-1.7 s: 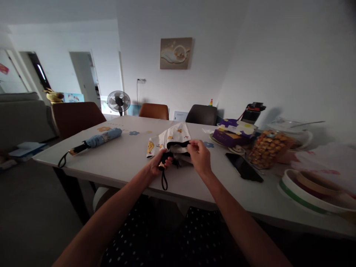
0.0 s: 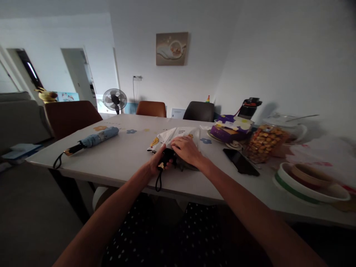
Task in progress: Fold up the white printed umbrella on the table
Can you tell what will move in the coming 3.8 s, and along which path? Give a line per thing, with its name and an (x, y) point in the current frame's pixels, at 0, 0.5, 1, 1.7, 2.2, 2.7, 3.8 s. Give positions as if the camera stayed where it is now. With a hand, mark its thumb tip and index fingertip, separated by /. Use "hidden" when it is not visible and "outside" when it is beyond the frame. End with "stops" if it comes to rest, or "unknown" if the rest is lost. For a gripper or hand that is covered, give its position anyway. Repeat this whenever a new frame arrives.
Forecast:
white printed folding umbrella: (175, 142) (176, 143) (175, 144) (175, 143) (172, 142) (173, 143) (163, 141)
left hand: (165, 145)/(171, 156) (166, 148)/(171, 155) (168, 149)/(170, 155) (168, 150)/(171, 156) (170, 150)/(175, 157) (172, 148)/(175, 160) (156, 146)/(159, 150)
right hand: (173, 145)/(171, 147) (187, 147)/(184, 145) (182, 131)/(187, 129) (187, 116)/(182, 125) (169, 125)/(165, 130) (163, 129)/(162, 133) (188, 139)/(186, 143)

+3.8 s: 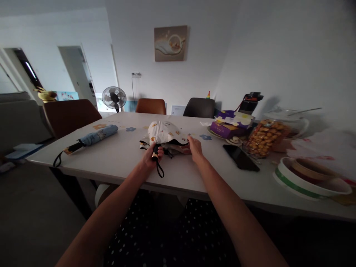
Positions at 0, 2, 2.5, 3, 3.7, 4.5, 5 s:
white printed folding umbrella: (162, 138) (174, 141) (180, 143) (179, 143) (175, 142) (169, 140) (169, 140)
right hand: (187, 136)/(185, 139) (196, 131)/(196, 128) (192, 131)/(192, 129) (193, 130)/(193, 128) (202, 131)/(202, 128) (193, 139)/(194, 139) (187, 140)/(188, 141)

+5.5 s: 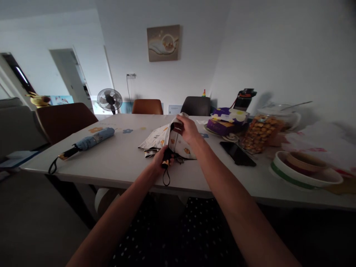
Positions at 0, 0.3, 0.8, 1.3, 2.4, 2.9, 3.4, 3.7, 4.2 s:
white printed folding umbrella: (169, 141) (166, 139) (166, 141) (162, 144) (165, 140) stops
right hand: (178, 117)/(179, 118) (166, 115)/(167, 116) (155, 127)/(157, 128) (157, 127)/(154, 126) unknown

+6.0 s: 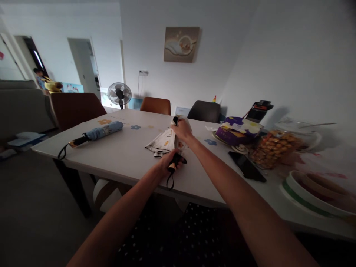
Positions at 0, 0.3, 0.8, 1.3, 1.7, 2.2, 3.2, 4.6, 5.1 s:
white printed folding umbrella: (171, 143) (170, 143) (181, 129) (182, 144) (184, 144) (183, 146) (182, 142) (182, 143) (177, 144)
left hand: (179, 150)/(182, 155) (177, 149)/(181, 155) (172, 143)/(174, 150) (176, 149)/(180, 154) (180, 150)/(182, 153) (179, 148)/(178, 153) (175, 148)/(176, 153) stops

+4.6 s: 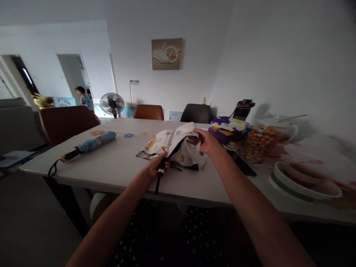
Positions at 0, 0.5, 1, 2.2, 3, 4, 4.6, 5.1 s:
white printed folding umbrella: (174, 146) (168, 148) (168, 148) (169, 145) (171, 144) (172, 143) (169, 144) (166, 145)
right hand: (192, 131)/(191, 130) (156, 128)/(159, 126) (148, 121)/(152, 119) unknown

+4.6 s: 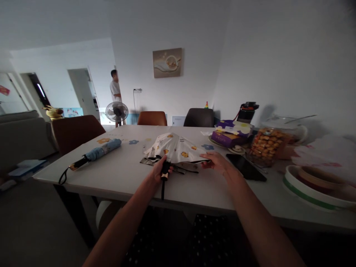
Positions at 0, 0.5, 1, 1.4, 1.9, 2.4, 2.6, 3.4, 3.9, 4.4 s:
white printed folding umbrella: (174, 150) (170, 151) (173, 153) (172, 152) (170, 152) (177, 153) (182, 155) (168, 146) (159, 148) (166, 145)
right hand: (200, 155)/(203, 156) (198, 158)/(198, 158) (197, 138)/(198, 137) (173, 127)/(173, 129) (154, 137)/(155, 140) (182, 130)/(184, 127) (182, 131)/(183, 132) (185, 129)/(187, 126) (169, 152)/(167, 167) (167, 153)/(165, 161)

